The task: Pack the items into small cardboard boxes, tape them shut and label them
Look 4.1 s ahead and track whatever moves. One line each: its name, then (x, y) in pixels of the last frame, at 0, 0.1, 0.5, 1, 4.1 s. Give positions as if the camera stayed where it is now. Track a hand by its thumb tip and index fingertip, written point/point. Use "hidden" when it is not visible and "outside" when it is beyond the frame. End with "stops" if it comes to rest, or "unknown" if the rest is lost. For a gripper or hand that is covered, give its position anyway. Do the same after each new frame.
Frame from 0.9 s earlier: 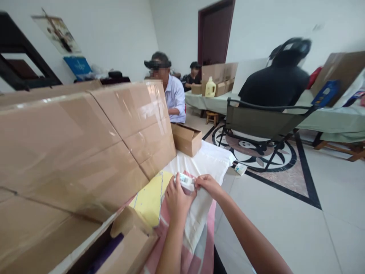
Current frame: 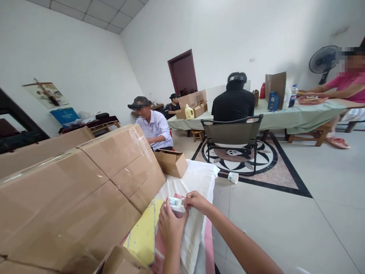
left hand: (183, 207)/(167, 198) (183, 207)/(168, 198) (183, 207)/(168, 198) (183, 208)/(168, 198) outside
right hand: (183, 202)/(191, 203) (183, 202)/(191, 203) (185, 203)/(191, 203) (186, 203)/(189, 205) outside/(118, 272)

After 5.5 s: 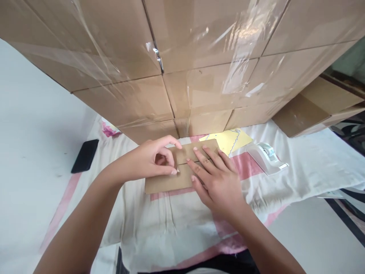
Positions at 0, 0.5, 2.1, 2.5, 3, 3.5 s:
small cardboard box: (182, 166) (184, 166) (181, 173) (180, 171) (181, 169) (182, 168)
left hand: (177, 171)/(180, 153) (175, 169)/(178, 159) (173, 165)/(169, 152) (174, 164)/(170, 151) unknown
right hand: (194, 174)/(186, 161) (193, 175)/(187, 162) (244, 137)/(238, 139) (242, 128)/(242, 130) (245, 130)/(241, 131) (241, 154)/(245, 158)

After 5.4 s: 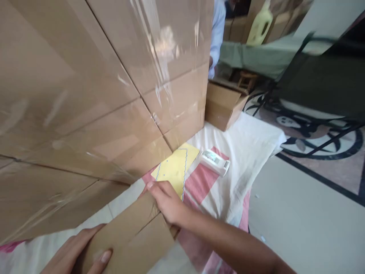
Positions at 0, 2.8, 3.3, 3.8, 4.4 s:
small cardboard box: (131, 240) (245, 122) (230, 112) (225, 115) (224, 119)
left hand: (104, 249)/(102, 230) (172, 193)/(167, 182) unknown
right hand: (147, 185)/(154, 200) (281, 119)/(266, 126) (255, 131)/(253, 126) (229, 102)/(230, 97) (230, 108)/(229, 103)

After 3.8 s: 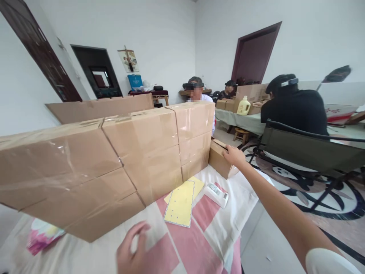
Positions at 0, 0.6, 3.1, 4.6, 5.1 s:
pink and blue wipes pack: (43, 234) (43, 234) (43, 234) outside outside
left hand: (157, 216)/(159, 213) (223, 147)/(221, 144) outside outside unknown
right hand: (224, 151)/(225, 147) (225, 155)/(224, 151) outside outside outside

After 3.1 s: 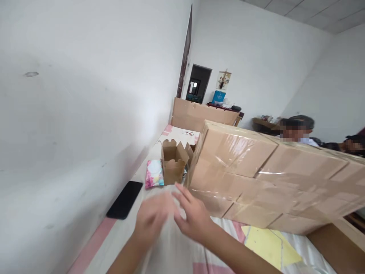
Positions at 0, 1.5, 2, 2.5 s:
small cardboard box: (174, 161) (141, 250) outside outside
pink and blue wipes pack: (155, 174) (109, 261) (122, 255) (137, 249)
left hand: (162, 182)/(162, 174) (129, 260)/(119, 245) unknown
right hand: (177, 208)/(171, 193) outside outside outside

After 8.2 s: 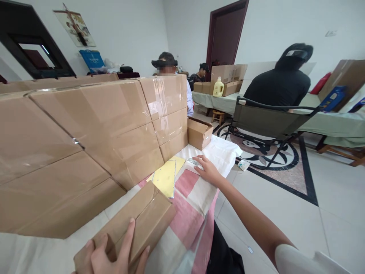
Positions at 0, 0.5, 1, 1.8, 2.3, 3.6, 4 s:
right hand: (196, 167)/(192, 158) (195, 168)/(193, 159) (196, 168)/(192, 159) (200, 166)/(200, 160) (200, 165)/(198, 165) (199, 159)/(199, 163) (196, 162)/(199, 165)

